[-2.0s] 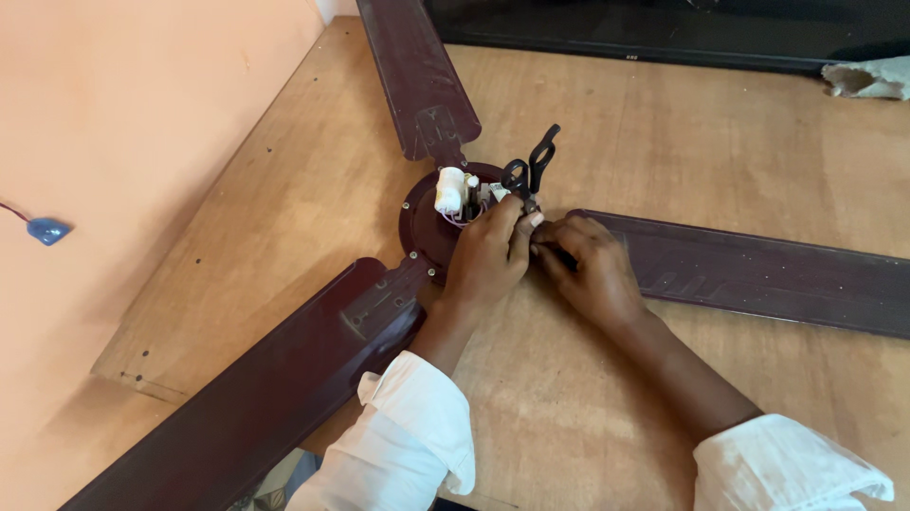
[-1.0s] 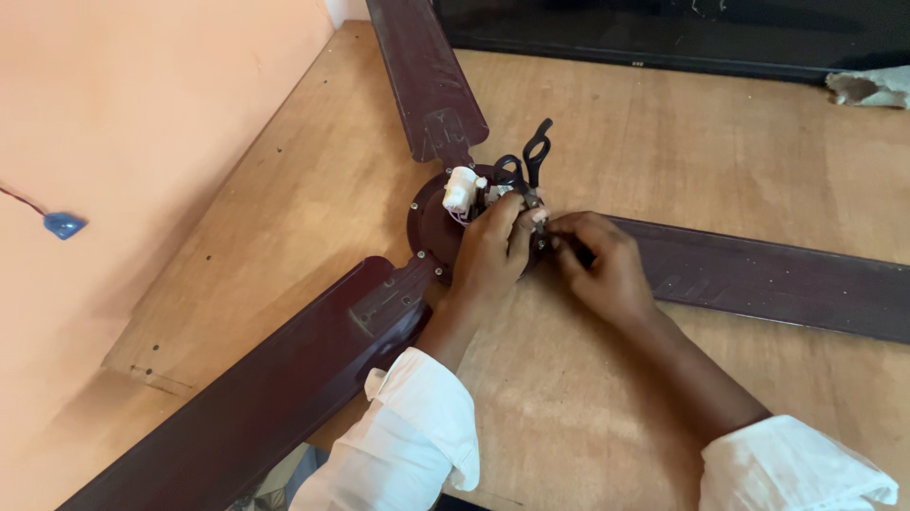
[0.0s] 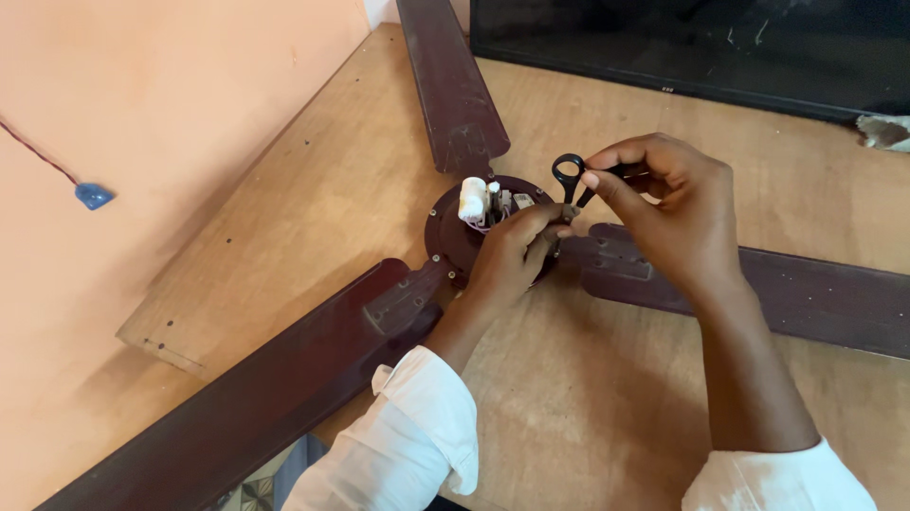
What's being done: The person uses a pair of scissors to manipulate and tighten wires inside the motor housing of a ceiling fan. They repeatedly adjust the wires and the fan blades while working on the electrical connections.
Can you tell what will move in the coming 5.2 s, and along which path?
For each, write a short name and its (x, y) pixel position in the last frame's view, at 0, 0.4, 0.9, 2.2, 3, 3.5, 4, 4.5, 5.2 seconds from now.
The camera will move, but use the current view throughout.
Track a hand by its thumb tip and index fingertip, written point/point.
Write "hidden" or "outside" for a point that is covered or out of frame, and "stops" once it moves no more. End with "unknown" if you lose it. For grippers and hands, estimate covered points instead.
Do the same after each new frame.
black-handled scissors: (570, 207) (568, 211) (568, 211) (570, 213) (573, 220) (575, 221) (577, 226) (578, 227) (568, 214)
left hand: (551, 230)/(566, 207) (548, 233)/(567, 211) (546, 235)/(569, 212) (551, 237)/(572, 209) (554, 239)/(574, 222) (553, 243)/(573, 226) (553, 240)/(574, 227) (559, 238)/(569, 234) (548, 232)/(562, 221)
right hand: (592, 174)/(598, 157) (585, 180)/(590, 159) (581, 181)/(589, 162) (612, 194)/(591, 171) (591, 192)/(575, 173) (582, 192)/(578, 168) (591, 182)/(586, 149) (592, 183)/(599, 157) (591, 169)/(595, 153)

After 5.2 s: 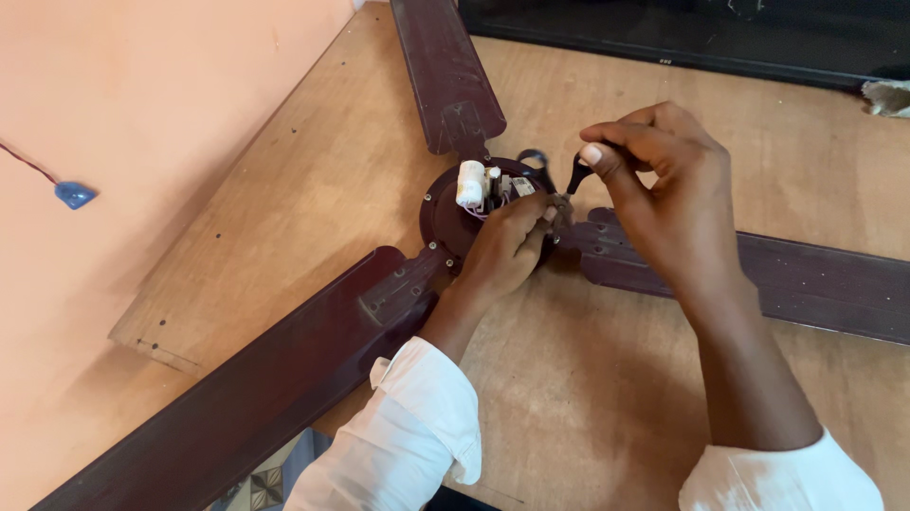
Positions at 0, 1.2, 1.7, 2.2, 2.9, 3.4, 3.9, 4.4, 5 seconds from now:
left hand: (543, 218)/(557, 207) (557, 222)/(560, 207) (555, 225)/(563, 209) (567, 226)/(569, 206) (550, 234)/(573, 214) (545, 233)/(573, 213) (547, 231)/(575, 216) stops
right hand: (585, 150)/(589, 133) (580, 162)/(580, 138) (590, 161)/(591, 143) (585, 189)/(556, 163) (573, 177)/(567, 151) (587, 169)/(568, 151) (584, 163)/(599, 141) (569, 180)/(571, 156) (574, 170)/(582, 144)

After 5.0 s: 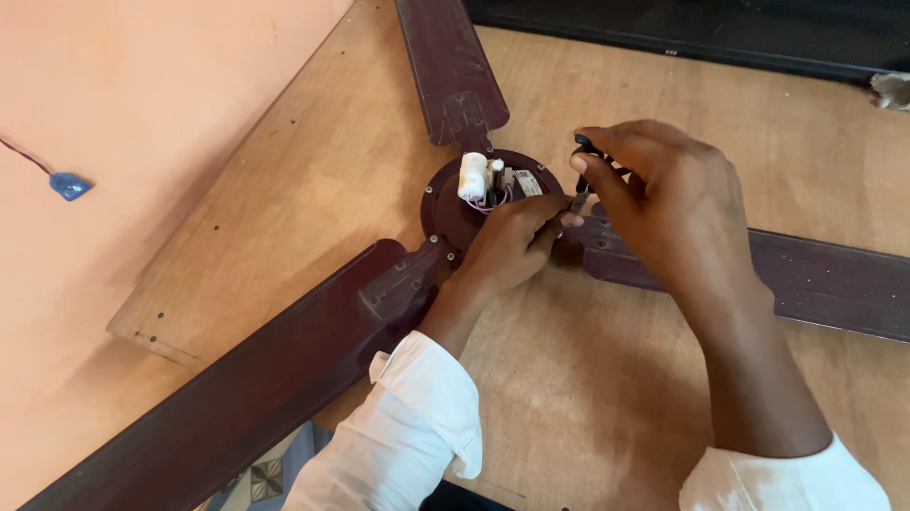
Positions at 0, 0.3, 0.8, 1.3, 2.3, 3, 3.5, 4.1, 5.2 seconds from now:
left hand: (556, 227)/(576, 202) (555, 227)/(581, 205) (555, 220)/(574, 205) (557, 220)/(576, 206) (570, 219)/(578, 209) (548, 226)/(573, 209) (550, 230)/(576, 204) (575, 221)/(571, 218) (573, 222)/(563, 224)
right hand: (580, 161)/(588, 134) (587, 162)/(591, 130) (590, 169)/(583, 135) (585, 166)/(598, 154) (578, 165)/(596, 131) (570, 177)/(590, 139) (576, 175)/(585, 147) (559, 190)/(574, 159) (549, 193)/(573, 171)

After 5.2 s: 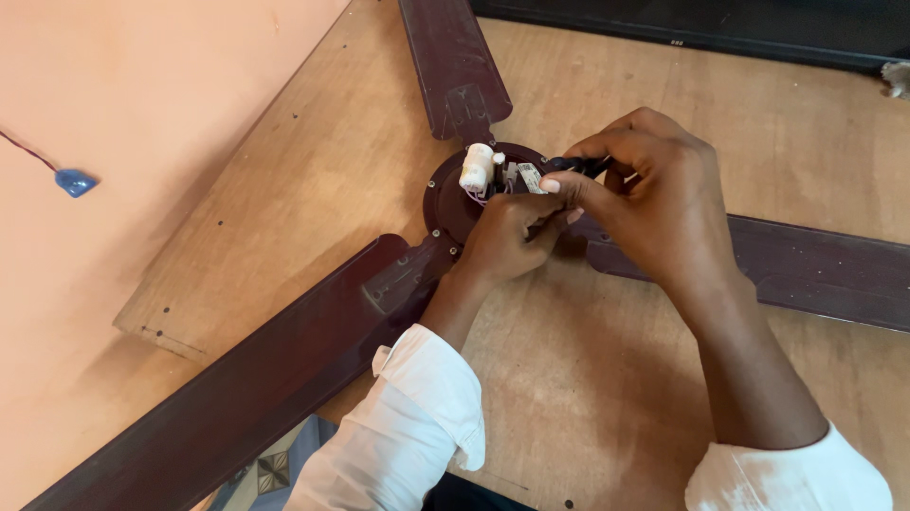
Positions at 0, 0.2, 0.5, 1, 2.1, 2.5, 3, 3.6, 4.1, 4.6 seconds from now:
left hand: (574, 214)/(564, 216) (573, 215)/(577, 204) (567, 219)/(576, 204) (551, 222)/(567, 212) (568, 219)/(562, 223) (566, 223)/(562, 225) (567, 220)/(561, 217) (570, 220)/(576, 200) stops
right hand: (549, 184)/(573, 161) (552, 176)/(578, 156) (561, 161)/(583, 145) (573, 163)/(583, 100) (571, 202)/(572, 146) (555, 174)/(574, 136) (552, 200)/(577, 134) (574, 160)/(600, 140) (575, 159)/(597, 147) (572, 161)/(593, 151)

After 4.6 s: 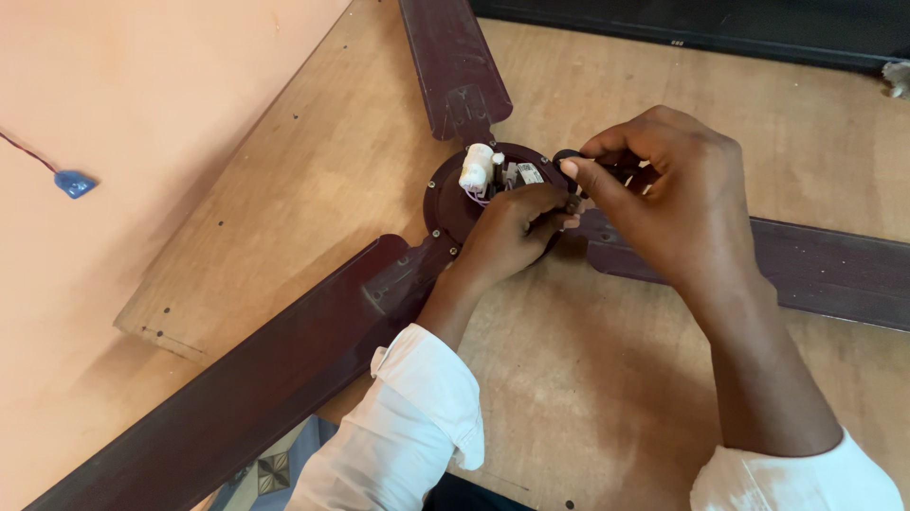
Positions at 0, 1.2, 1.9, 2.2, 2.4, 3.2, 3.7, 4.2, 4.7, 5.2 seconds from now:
black-handled scissors: (576, 197) (574, 195) (571, 195) (571, 194) (572, 194) (577, 197) (586, 196) (598, 206) (603, 203) (611, 195)
left hand: (570, 218)/(575, 202) (567, 220)/(570, 204) (564, 219)/(574, 205) (560, 220)/(573, 206) (551, 222)/(577, 204) (547, 227)/(574, 209) (548, 230)/(579, 208) (541, 220)/(574, 190) (576, 226)/(595, 200) (549, 202)/(576, 171)
right hand: (570, 162)/(592, 152) (572, 156)/(570, 139) (620, 191)/(564, 151) (601, 181)/(568, 141) (596, 182)/(571, 144) (580, 176)/(586, 150) (566, 167)/(588, 146) (586, 160)/(608, 147) (596, 157)/(616, 143) (617, 146)/(625, 132)

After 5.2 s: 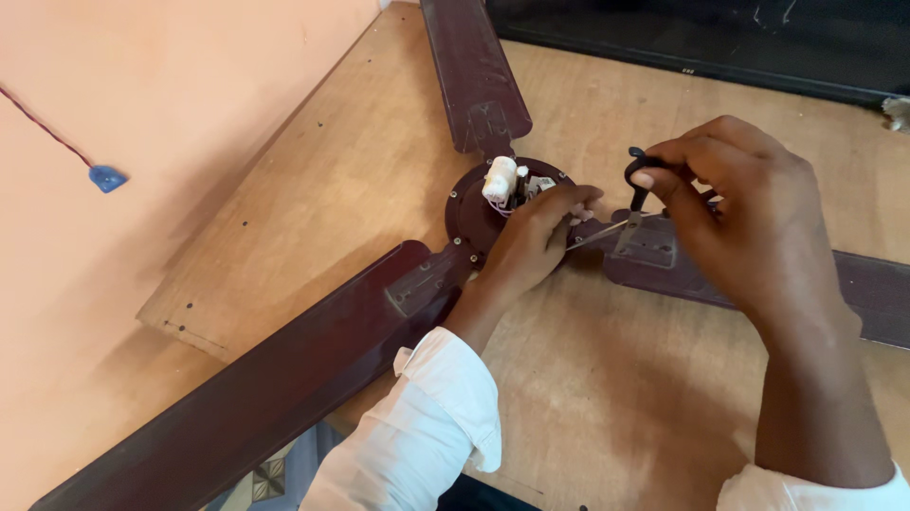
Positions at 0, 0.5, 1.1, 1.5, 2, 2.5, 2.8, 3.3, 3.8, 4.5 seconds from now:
black-handled scissors: (634, 214) (617, 210) (612, 211) (616, 213) (604, 215) (607, 204) (598, 206) stops
left hand: (567, 218)/(595, 189) (588, 209)/(606, 198) (600, 219)/(599, 224) (588, 211)/(609, 197) (603, 233)/(608, 194) (594, 230)/(598, 200) (590, 232)/(594, 211) (585, 229)/(585, 213) stops
right hand: (643, 168)/(651, 154) (643, 183)/(626, 164) (649, 174)/(625, 155) (646, 175)/(620, 157) (635, 182)/(620, 161) (650, 161)/(630, 143) (629, 175)/(615, 151) (618, 179)/(603, 155) stops

